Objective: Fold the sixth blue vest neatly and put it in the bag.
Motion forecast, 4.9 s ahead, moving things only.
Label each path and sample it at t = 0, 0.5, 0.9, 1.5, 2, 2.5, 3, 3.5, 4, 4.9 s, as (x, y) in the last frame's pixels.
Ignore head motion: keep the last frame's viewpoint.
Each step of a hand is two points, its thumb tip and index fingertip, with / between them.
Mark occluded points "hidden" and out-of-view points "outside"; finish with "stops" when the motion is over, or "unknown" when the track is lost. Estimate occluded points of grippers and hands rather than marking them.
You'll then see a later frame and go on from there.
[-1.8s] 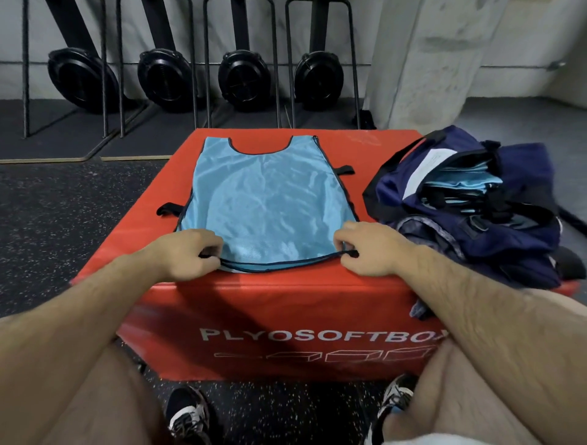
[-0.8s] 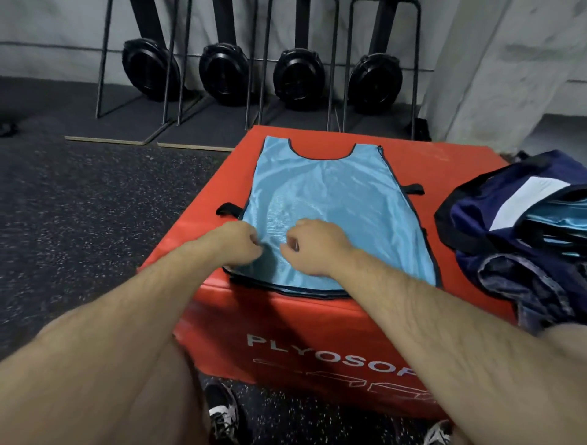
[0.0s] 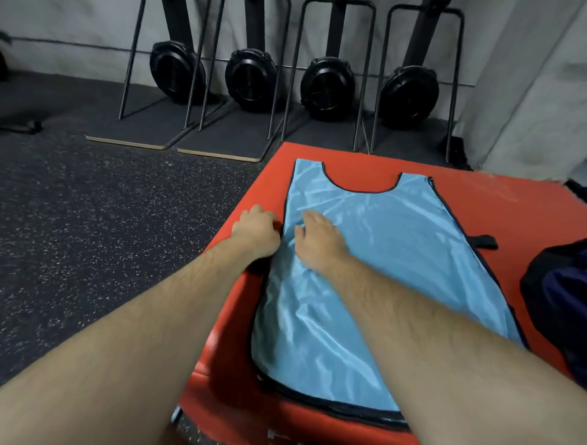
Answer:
light blue vest with black trim: (371, 261) (379, 266) (376, 268) (376, 268) (376, 268) (398, 270) (400, 279) (404, 277) (392, 276) (410, 310)
left hand: (273, 230)/(273, 221) (277, 211)/(286, 199) (315, 210)/(322, 222) (350, 231)/(346, 215) (417, 254)/(410, 234) (499, 302)/(489, 293) (480, 308)/(486, 302) (517, 325)/(505, 305) (453, 323)/(443, 290) outside/(401, 408)
right hand: (300, 224)/(304, 210) (300, 226)/(300, 208) (298, 239)/(300, 214) (383, 237)/(388, 220) (431, 245)/(435, 228) (532, 306)/(514, 285) (511, 324)/(497, 282) (545, 307)/(538, 290) (482, 329)/(485, 298) outside/(460, 427)

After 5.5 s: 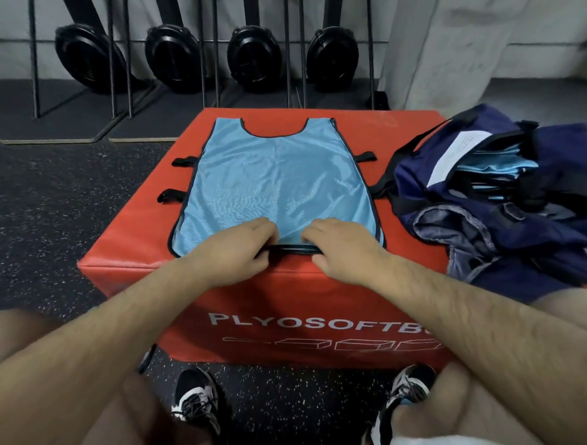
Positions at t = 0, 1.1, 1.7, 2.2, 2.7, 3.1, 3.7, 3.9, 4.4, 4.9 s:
light blue vest with black trim: (277, 182) (275, 185) (280, 211) (279, 199) (282, 209) (278, 190) (260, 109) (263, 108) (262, 83) (267, 180)
left hand: (266, 252)/(271, 244) (175, 197)/(171, 203) (161, 163)/(171, 161) (190, 135)/(200, 138) (215, 150)/(216, 150) (203, 121)/(202, 125) outside outside outside (183, 209)/(189, 213)
right hand: (312, 253)/(305, 240) (385, 201)/(393, 204) (386, 149)/(382, 153) (354, 135)/(353, 142) (337, 148)/(337, 143) (344, 120)/(344, 124) (398, 29)/(386, 29) outside outside (352, 213)/(347, 209)

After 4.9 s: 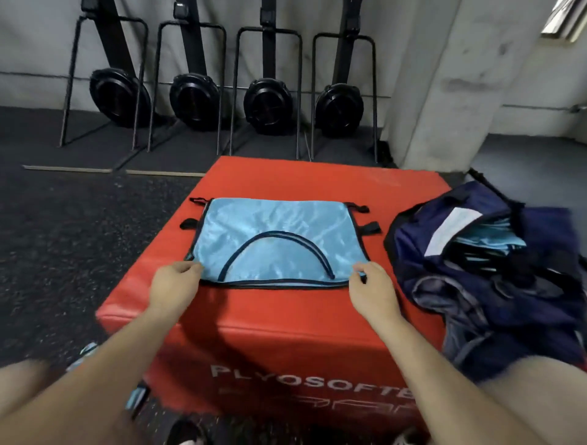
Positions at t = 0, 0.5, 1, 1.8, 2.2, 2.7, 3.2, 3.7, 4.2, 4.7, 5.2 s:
light blue vest with black trim: (278, 240) (277, 250) (268, 258) (266, 250) (261, 252) (231, 264) (243, 262) (268, 263) (284, 266) (282, 266) (278, 266)
left hand: (200, 265)/(205, 269) (190, 273)/(184, 263) (176, 282)/(168, 284) (192, 228)/(183, 232) (184, 211)/(181, 212) (150, 207)/(149, 206) (166, 203)/(168, 204) (267, 208)/(268, 210) (314, 230)/(308, 213) (314, 218)/(314, 213) (299, 233)/(297, 228)
right hand: (355, 276)/(350, 272) (352, 282)/(351, 278) (190, 308)/(194, 288) (185, 291)/(178, 281) (181, 291)/(176, 278) (132, 274)/(120, 269) (163, 269)/(151, 262) (288, 270)/(276, 259) (318, 289)/(307, 275) (308, 287)/(306, 272) (302, 275)/(308, 260)

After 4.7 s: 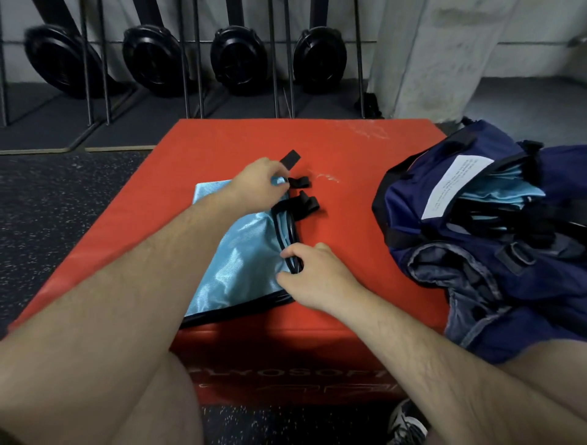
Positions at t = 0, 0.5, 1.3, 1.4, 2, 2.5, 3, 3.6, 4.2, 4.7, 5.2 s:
light blue vest with black trim: (243, 250) (239, 249) (237, 244) (237, 244) (237, 244) (237, 244) (232, 236) (235, 231) (232, 261) (234, 239) (243, 237)
left hand: (285, 184)/(285, 177) (268, 204)/(267, 198) (243, 201)/(237, 185) (245, 203)/(239, 184) (254, 224)/(251, 199) (259, 273)/(255, 241) (265, 294)/(262, 282) (222, 291)/(226, 271) (176, 256)/(177, 256) (182, 215)/(180, 218) (261, 236)/(256, 208)
right hand: (279, 271)/(278, 252) (270, 258)/(278, 238) (257, 197)/(264, 180) (252, 196)/(256, 177) (258, 224)/(258, 198) (272, 263)/(273, 236) (283, 258)/(270, 258) (285, 268)/(288, 264) (290, 248)/(282, 236) (273, 212)/(263, 213) (265, 220)/(250, 202)

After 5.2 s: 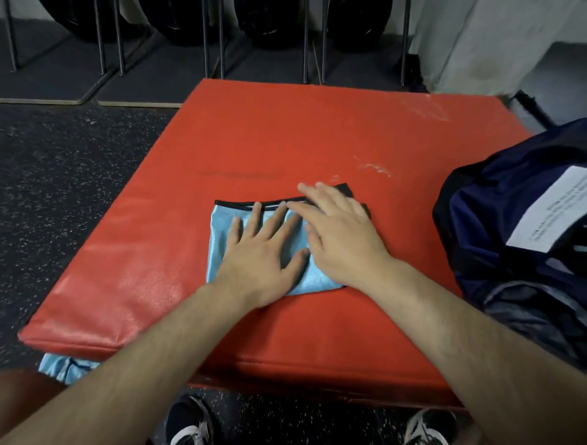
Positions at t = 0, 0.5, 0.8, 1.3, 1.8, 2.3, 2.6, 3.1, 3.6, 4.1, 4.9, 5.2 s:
light blue vest with black trim: (283, 246) (283, 246) (283, 246) (277, 246) (303, 271) (309, 264) (312, 271) (316, 304) (318, 289) (309, 291) stops
left hand: (305, 248)/(297, 209) (264, 224)/(256, 197) (266, 231)/(268, 204) (255, 225)/(258, 203) (278, 284)/(249, 280) (285, 323)/(301, 295) (258, 318)/(276, 309) (280, 272)/(266, 283) (323, 287)/(310, 253) (313, 283)/(309, 240) (309, 295)/(301, 243) (298, 288)/(290, 239)
right hand: (310, 227)/(291, 201) (314, 225)/(313, 194) (284, 255)/(286, 221) (269, 289)/(266, 273) (357, 297)/(322, 273) (359, 305)/(347, 288) (359, 321)/(350, 310) (351, 282)/(361, 289) (336, 252)/(342, 248) (318, 271)/(313, 232) (318, 291)/(313, 246) (313, 272)/(302, 240)

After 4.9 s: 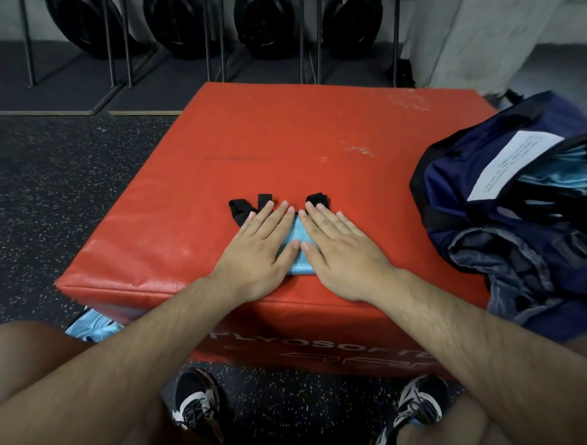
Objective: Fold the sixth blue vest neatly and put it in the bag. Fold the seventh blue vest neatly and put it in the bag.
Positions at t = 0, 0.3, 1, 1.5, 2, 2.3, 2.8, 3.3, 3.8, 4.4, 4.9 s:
light blue vest with black trim: (297, 242) (297, 242) (302, 219) (370, 148) (575, 120) outside (554, 138) (501, 157) (551, 160) (551, 160) hidden
left hand: (297, 241)/(291, 205) (288, 237)/(281, 199) (288, 209)/(241, 190) (335, 138)/(325, 116) outside (534, 172)/(532, 127) (554, 90)/(543, 94) (550, 115)/(539, 112) (559, 138)/(541, 141) (119, 182)/(135, 181) outside
right hand: (305, 240)/(302, 206) (301, 225)/(291, 201) (300, 200)/(307, 200) (380, 164)/(409, 100) outside outside (583, 130)/outside (579, 142)/outside (584, 138)/(578, 141) (127, 169)/(141, 178) outside/(4, 335)

